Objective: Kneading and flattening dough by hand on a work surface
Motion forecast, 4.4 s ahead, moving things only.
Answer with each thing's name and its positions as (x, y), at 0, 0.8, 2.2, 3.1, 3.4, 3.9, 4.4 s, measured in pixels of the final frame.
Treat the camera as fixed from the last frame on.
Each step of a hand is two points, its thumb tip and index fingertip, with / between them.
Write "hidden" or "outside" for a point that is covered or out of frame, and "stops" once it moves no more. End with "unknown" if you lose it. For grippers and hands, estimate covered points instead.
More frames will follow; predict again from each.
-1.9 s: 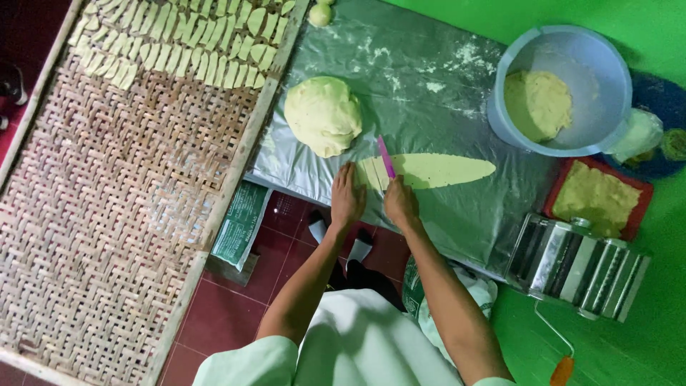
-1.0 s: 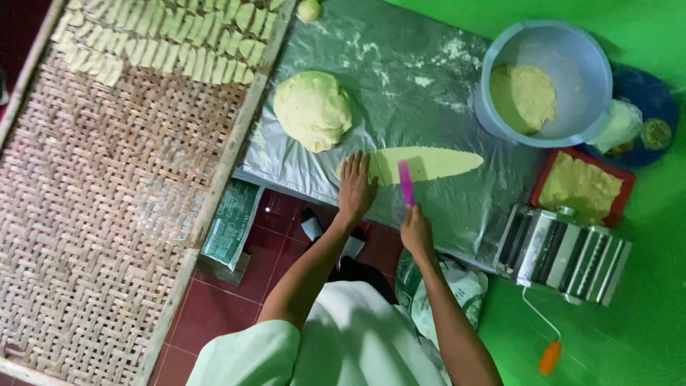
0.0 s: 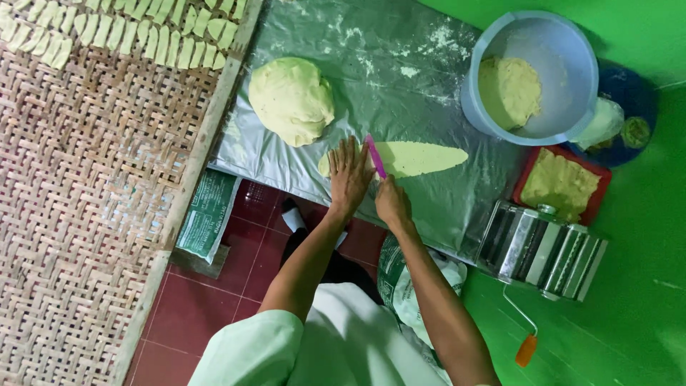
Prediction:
pink knife: (376, 159) (380, 167) (390, 194) (388, 164) (386, 161) (387, 170) (392, 156)
right hand: (384, 183)/(383, 186) (386, 192)/(387, 196) (396, 219)/(398, 225) (396, 186)/(394, 195) (390, 184)/(393, 191) (394, 196)/(395, 201) (394, 179)/(395, 186)

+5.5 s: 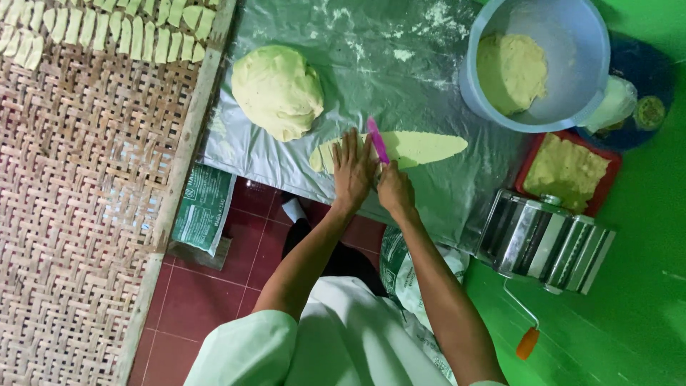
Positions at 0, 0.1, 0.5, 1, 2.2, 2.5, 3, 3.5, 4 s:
pink knife: (378, 143) (379, 144) (379, 149) (380, 154) (394, 180) (406, 194) (399, 150) (393, 147) (396, 154)
left hand: (378, 160)/(370, 135) (377, 160)/(370, 134) (379, 162)/(371, 136) (377, 160)/(370, 134) (357, 177)/(343, 142) (346, 165)/(339, 138) (381, 165)/(380, 141) (393, 159)/(383, 134) (395, 162)/(384, 136)
right hand: (383, 166)/(387, 174) (384, 167)/(387, 176) (383, 172)/(386, 176) (387, 178)/(389, 183) (398, 204)/(400, 212) (411, 221)/(412, 227) (404, 173)/(408, 182) (402, 171)/(405, 177) (402, 180)/(404, 183)

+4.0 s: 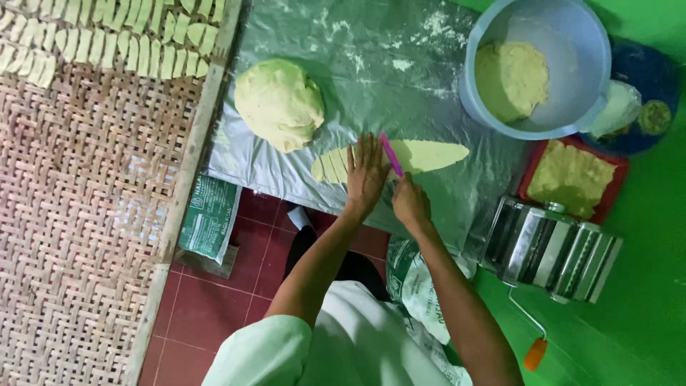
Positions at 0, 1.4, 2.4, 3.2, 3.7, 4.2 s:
pink knife: (392, 157) (401, 188) (395, 149) (406, 160) (404, 156) (404, 154)
left hand: (392, 165)/(380, 139) (367, 193)/(367, 164) (363, 213)/(359, 184) (388, 196)/(383, 173) (404, 171)/(394, 146) (405, 169)/(393, 143)
right hand: (399, 183)/(401, 186) (409, 211)/(411, 218) (402, 170)/(406, 177) (414, 182)/(416, 188) (413, 179)/(416, 184) (413, 177)/(415, 183)

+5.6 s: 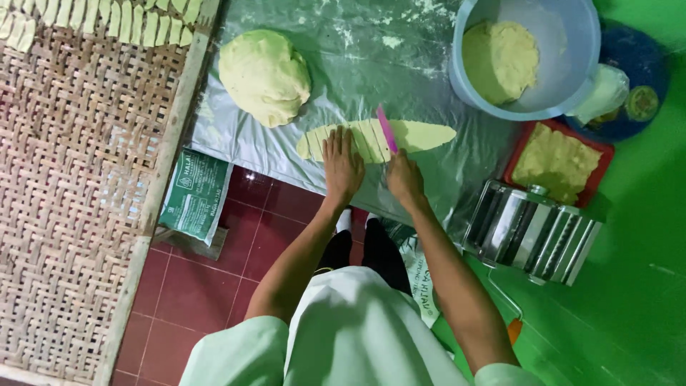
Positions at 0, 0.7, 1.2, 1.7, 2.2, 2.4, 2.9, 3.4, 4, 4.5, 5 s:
pink knife: (387, 131) (387, 144) (399, 155) (400, 151) (387, 130) (387, 128) (386, 128) (392, 137) (400, 172) (393, 150) (408, 164)
left hand: (357, 158)/(350, 130) (361, 181)/(358, 154) (366, 187)/(361, 157) (374, 162)/(373, 141) (383, 144)/(377, 115) (387, 140)/(378, 112) (386, 140)/(378, 112) (371, 150)/(362, 125) (371, 175)/(364, 146) (364, 181)/(357, 151) (389, 170)/(392, 143)
right hand: (393, 158)/(395, 162) (392, 167)/(394, 175) (405, 178)/(406, 182) (403, 176)/(405, 185) (395, 154)/(398, 162) (394, 153)/(397, 161) (393, 155)/(393, 161) (396, 160)/(399, 169) (401, 203)/(407, 203) (400, 172)/(399, 184) (410, 187)/(410, 197)

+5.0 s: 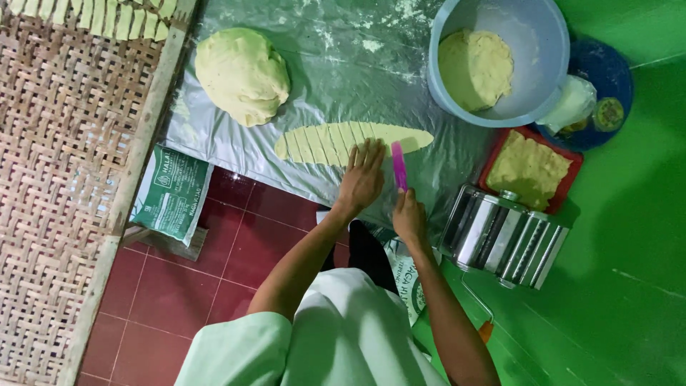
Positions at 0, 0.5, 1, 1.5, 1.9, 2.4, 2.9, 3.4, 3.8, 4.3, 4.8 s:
pink knife: (400, 167) (387, 135) (387, 150) (390, 158) (386, 137) (396, 170) (388, 132) (391, 142) (390, 144) (385, 131) (399, 171)
left hand: (381, 173)/(384, 146) (377, 149)/(376, 125) (381, 151)/(374, 124) (382, 146)/(374, 120) (365, 151)/(365, 120) (365, 164)/(364, 135) (385, 148)/(376, 122) (388, 148)/(381, 118) (386, 148)/(380, 119) (382, 150)/(380, 120) (373, 166)/(374, 137)
right hand: (401, 191)/(401, 200) (391, 159)/(393, 168) (392, 173)/(392, 182) (395, 182)/(397, 189) (390, 161)/(391, 169) (400, 192)/(401, 201) (392, 154)/(393, 164) (395, 165)/(396, 175) (395, 169)/(395, 177) (388, 155)/(389, 164) (403, 195)/(401, 201)

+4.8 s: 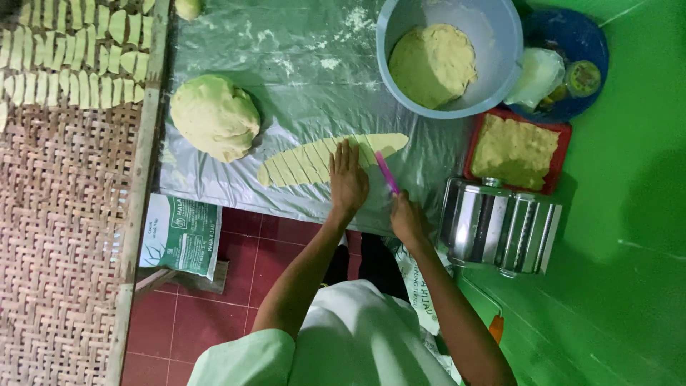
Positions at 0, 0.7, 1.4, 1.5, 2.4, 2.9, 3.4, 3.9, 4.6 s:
pink knife: (387, 174) (389, 171) (378, 146) (377, 145) (380, 156) (383, 165) (378, 163) (374, 141) (374, 152)
left hand: (362, 173)/(358, 145) (362, 197)/(357, 168) (383, 170)/(374, 146) (381, 173)/(376, 149) (386, 178)/(374, 148) (379, 185)/(372, 152) (374, 176)/(367, 148) (370, 181)/(372, 155) (367, 178)/(367, 155)
right hand: (394, 197)/(395, 203) (395, 196)/(397, 199) (384, 167)/(388, 176) (383, 167)/(388, 176) (385, 177)/(390, 185) (388, 186)/(391, 193) (385, 186)/(385, 195) (380, 165)/(383, 171) (380, 177)/(382, 183)

